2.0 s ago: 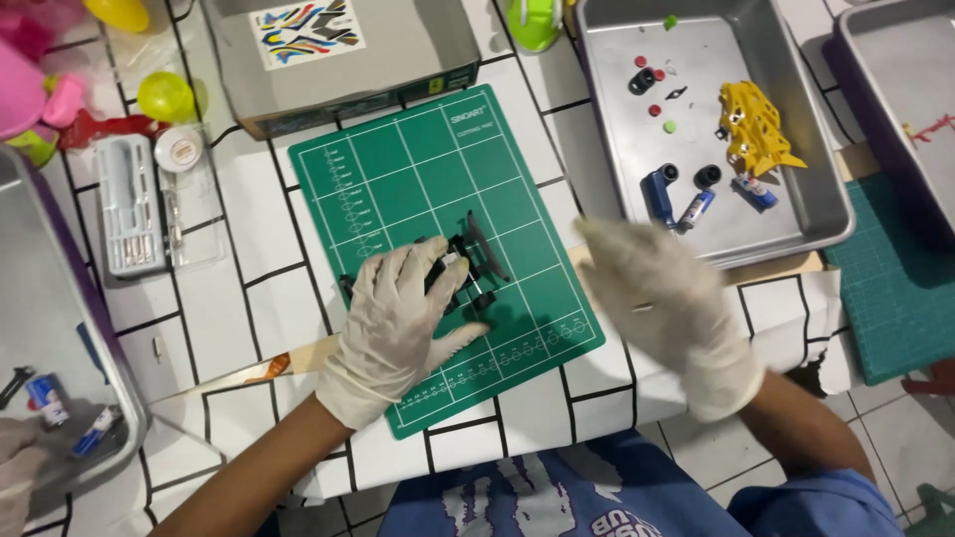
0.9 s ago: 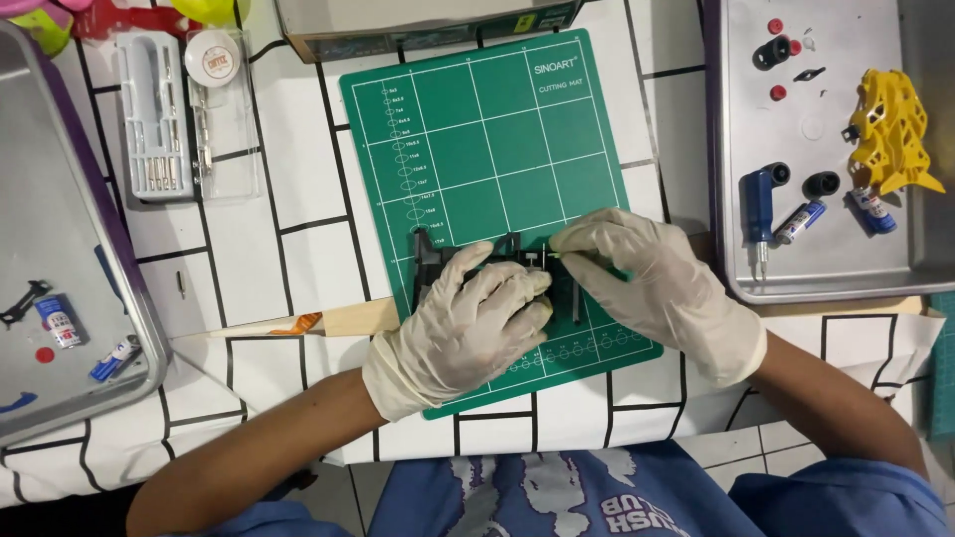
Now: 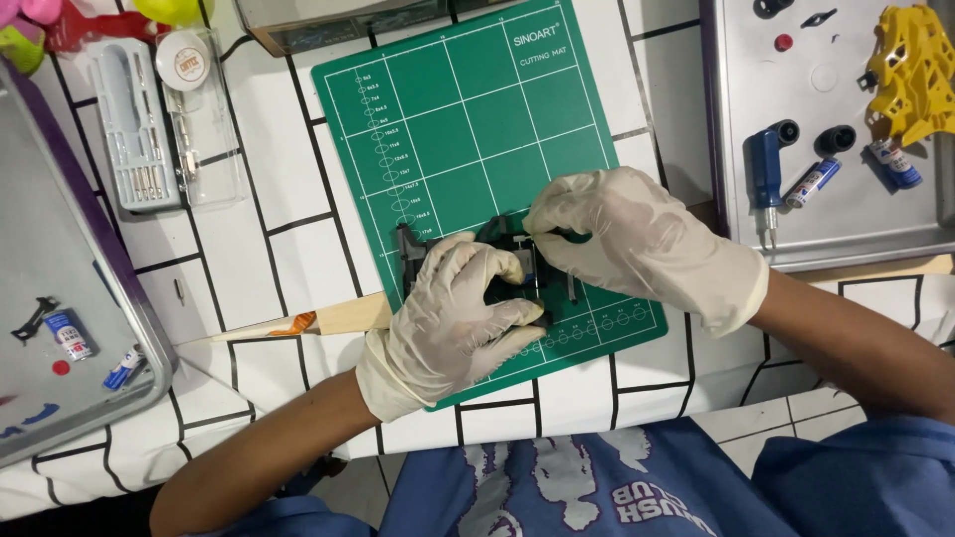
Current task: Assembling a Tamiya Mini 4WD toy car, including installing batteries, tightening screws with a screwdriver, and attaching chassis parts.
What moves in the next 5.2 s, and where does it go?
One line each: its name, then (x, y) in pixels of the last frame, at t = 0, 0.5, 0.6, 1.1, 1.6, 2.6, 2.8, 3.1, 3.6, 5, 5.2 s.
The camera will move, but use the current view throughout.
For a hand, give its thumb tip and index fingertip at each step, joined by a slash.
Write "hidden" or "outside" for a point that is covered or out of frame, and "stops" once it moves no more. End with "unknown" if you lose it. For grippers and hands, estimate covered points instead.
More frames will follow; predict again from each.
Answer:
black toy car chassis: (489, 272) (486, 270) (482, 270) (486, 279) (497, 279) (517, 283) (516, 281) (516, 276) (516, 276) (522, 273) (522, 270)
left hand: (546, 326)/(532, 311) (546, 337)/(527, 304) (541, 322)/(524, 294) (527, 234)/(533, 233) (530, 234)/(522, 240) (530, 222)/(508, 234) (525, 226)/(515, 236) (526, 223)/(516, 236) (523, 221)/(516, 236) (510, 244)/(523, 217) (510, 245)/(525, 218)
right hand: (557, 214)/(564, 220) (550, 242)/(530, 207) (588, 279)/(556, 230) (552, 330)/(548, 303) (554, 314)/(552, 296) (561, 291)/(570, 274) (565, 289)/(577, 271) (561, 282)/(572, 266) (567, 277)/(583, 258) (575, 261)/(587, 234) (574, 262)/(581, 240)

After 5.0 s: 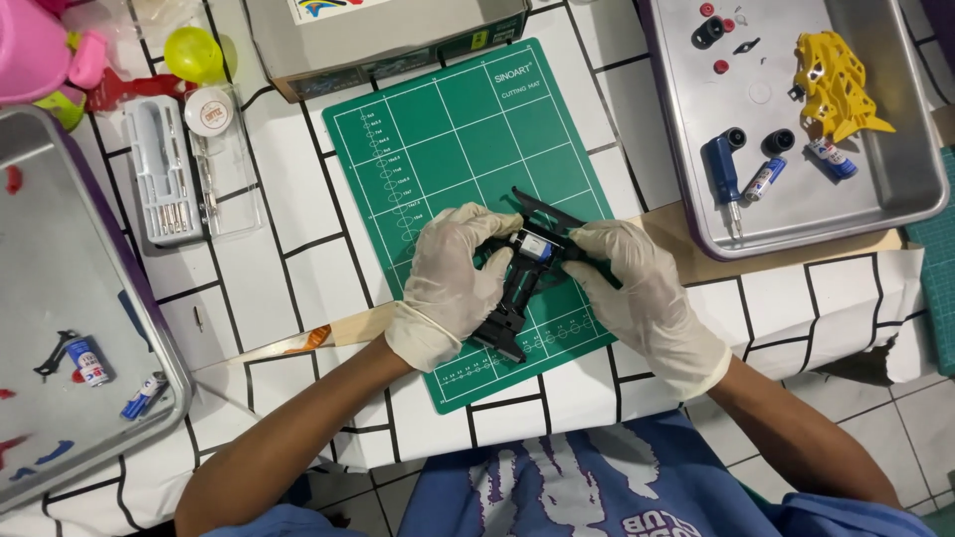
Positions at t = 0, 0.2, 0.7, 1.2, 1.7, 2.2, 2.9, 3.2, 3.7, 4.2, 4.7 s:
black toy wheel: (734, 139) (734, 139) (734, 139) (734, 139) (649, 185) (569, 211) (547, 230) stops
left hand: (508, 251)/(517, 227) (508, 252)/(520, 227) (509, 253)/(506, 221) (548, 345)/(537, 233) (560, 313)/(557, 239) (559, 312)/(554, 238) (558, 308)/(552, 240) (559, 304)/(553, 237) (553, 307)/(554, 236) stops
right hand: (568, 265)/(575, 238) (567, 266)/(571, 244) (599, 299)/(604, 268) (760, 151)/(754, 117) (649, 208)/(640, 173) (581, 212)/(577, 190) (564, 240)/(548, 213) (560, 242)/(552, 221) (566, 231)/(552, 216) stops

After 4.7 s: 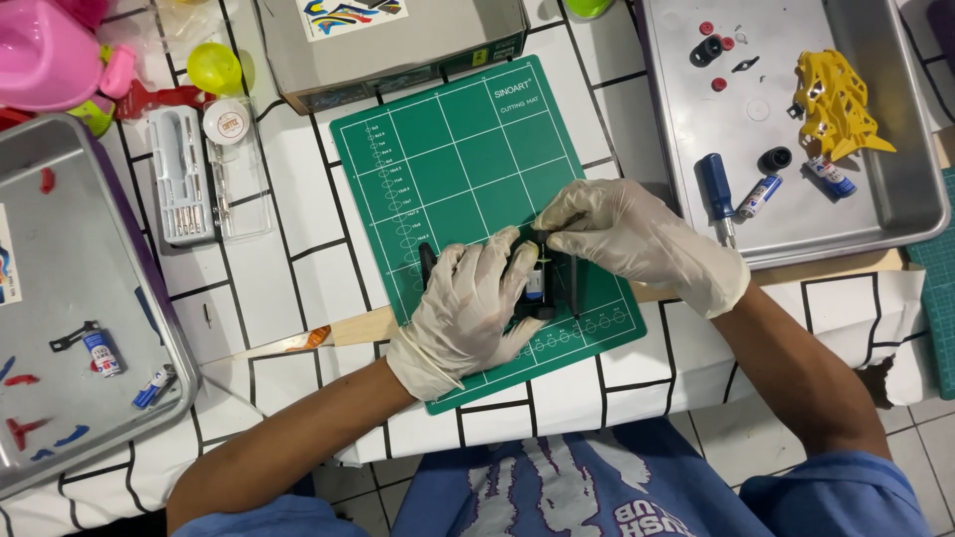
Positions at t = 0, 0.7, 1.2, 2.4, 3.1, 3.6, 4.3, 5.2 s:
black toy car chassis: (501, 280) (502, 281) (495, 272) (479, 261) (549, 308) (569, 313) (514, 247) (502, 243)
black toy wheel: (534, 237) (533, 240) (520, 234) (527, 244) (519, 263) hidden hidden (476, 286)
yellow car body shell: (836, 106) (836, 106) (836, 106) (836, 106) (847, 46) (734, 33) stops
small black plastic clip: (795, 112) (795, 112) (795, 112) (795, 112) (814, 108) (820, 97) (838, 75) hidden
left hand: (535, 311)/(533, 246) (533, 320)/(532, 248) (521, 331)/(501, 228) (459, 284)/(480, 233) (541, 407)/(553, 302) (567, 419)/(593, 301) (512, 275)/(470, 184) (491, 315)/(450, 226)
right hand: (550, 239)/(538, 223) (551, 245)/(535, 230) (536, 320)/(515, 221) (616, 266)/(631, 178) (833, 111)/(868, 89) (834, 102)/(843, 68) (880, 87)/(870, 72) (529, 238)/(527, 218)

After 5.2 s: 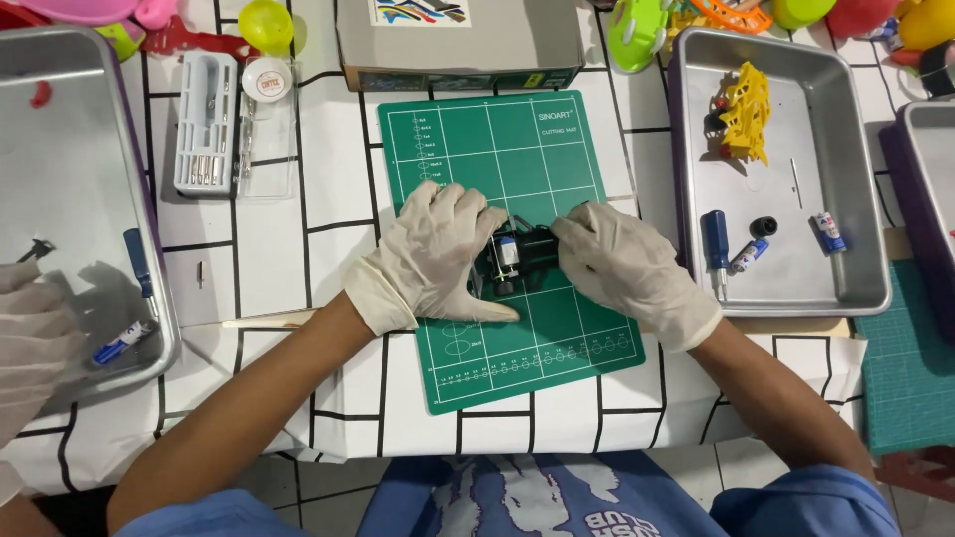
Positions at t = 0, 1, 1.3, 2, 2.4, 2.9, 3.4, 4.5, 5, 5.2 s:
black toy car chassis: (537, 251) (538, 256) (537, 257) (537, 258) (539, 252) (535, 255) (536, 254) (529, 230) stops
black toy wheel: (503, 288) (504, 289) (504, 291) (502, 289) (502, 289) (501, 290) (501, 289) (555, 270) stops
yellow car body shell: (746, 112) (746, 112) (746, 112) (746, 112) (746, 112) (746, 112) (746, 112) (772, 102) (897, 163) (895, 193)
left hand: (519, 317)/(496, 225) (515, 299)/(496, 229) (514, 297)/(496, 228) (516, 293)/(498, 227) (520, 285)/(507, 222) (519, 280)/(498, 223) (522, 278)/(499, 225) (521, 314)/(503, 230) stops
right hand: (560, 252)/(558, 234) (558, 266)/(533, 228) (557, 265)/(536, 233) (550, 277)/(542, 235) (557, 278)/(552, 218) (549, 273)/(540, 227) (551, 277)/(546, 212) (771, 152)/(798, 134) outside outside

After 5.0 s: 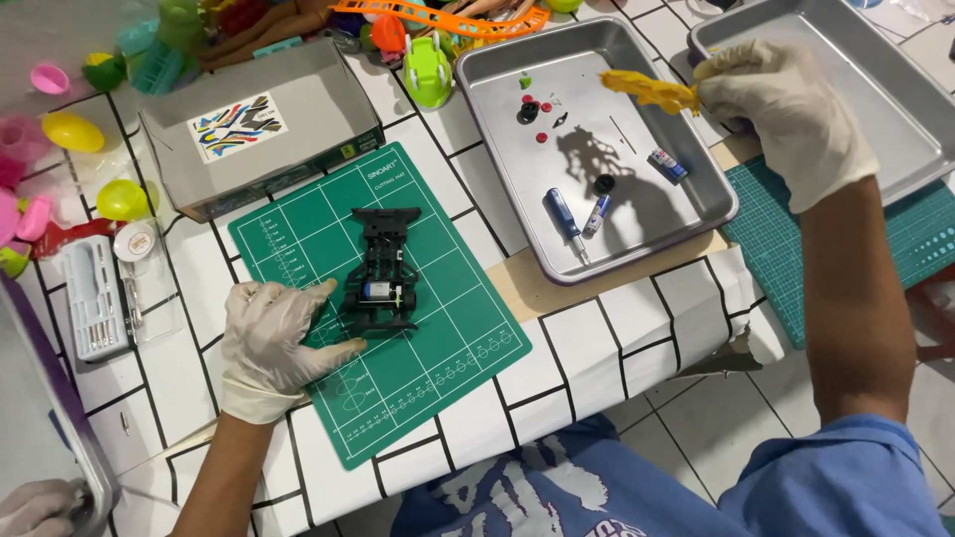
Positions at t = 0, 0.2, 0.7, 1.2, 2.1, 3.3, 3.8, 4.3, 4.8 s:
black toy wheel: (527, 112) (527, 112) (527, 112) (527, 112) (528, 113) (731, 163) (722, 183) (458, 269) (357, 229)
yellow car body shell: (652, 91) (666, 114) (710, 96) (686, 97) (625, 189) stops
thin metal axle: (622, 134) (622, 134) (622, 134) (622, 134) hidden hidden hidden hidden (336, 243)
left hand: (368, 343)/(332, 288) (369, 346)/(332, 289) (370, 345)/(340, 270) (294, 315)/(321, 299) (358, 351)/(336, 283) (595, 124)/(612, 131) (557, 74)/(591, 60) (330, 236)/(347, 241) (329, 254)/(344, 266)
right hand: (697, 91)/(698, 80) (722, 87)/(722, 92) (772, 74)/(769, 85) (747, 94)/(748, 110) (545, 107)/(525, 81) (730, 167)/(737, 140) (713, 187)/(721, 168) (455, 278)/(448, 263) (338, 236)/(337, 216)

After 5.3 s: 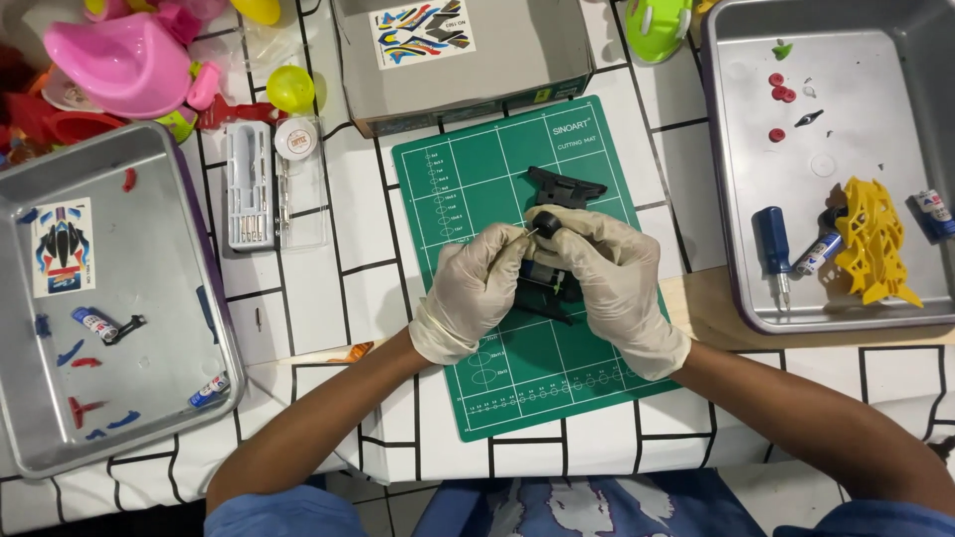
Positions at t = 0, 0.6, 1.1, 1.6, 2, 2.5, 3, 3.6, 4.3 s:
black toy car chassis: (549, 251) (549, 251) (549, 251) (549, 251) (549, 251) (534, 252) (518, 236) (513, 237) (533, 259)
black toy wheel: (570, 293) (570, 293) (570, 293) (570, 293) (570, 293) (557, 290) (542, 287) (537, 286) (561, 307)
black toy wheel: (545, 224) (542, 226) (540, 231) (533, 239) (678, 172) (662, 207) (647, 195) (623, 202) (586, 219)
thin metal axle: (531, 233) (528, 238) (529, 240) (592, 208) (649, 180) (628, 212) (607, 189) (582, 202) (551, 218)
left hand: (522, 242)/(532, 255) (524, 245)/(533, 256) (521, 241)/(532, 253) (524, 242)/(535, 259) (538, 226)/(522, 192) (544, 275)/(519, 188) (535, 238)/(522, 192) (520, 199)/(522, 195) (559, 232)/(547, 219)
right hand: (542, 233)/(541, 213) (541, 234)/(544, 214) (535, 244)/(547, 221) (524, 248)/(535, 222) (660, 187)/(684, 156) (657, 216)/(681, 162) (657, 192)/(630, 169) (625, 200)/(609, 185) (575, 231)/(588, 197)

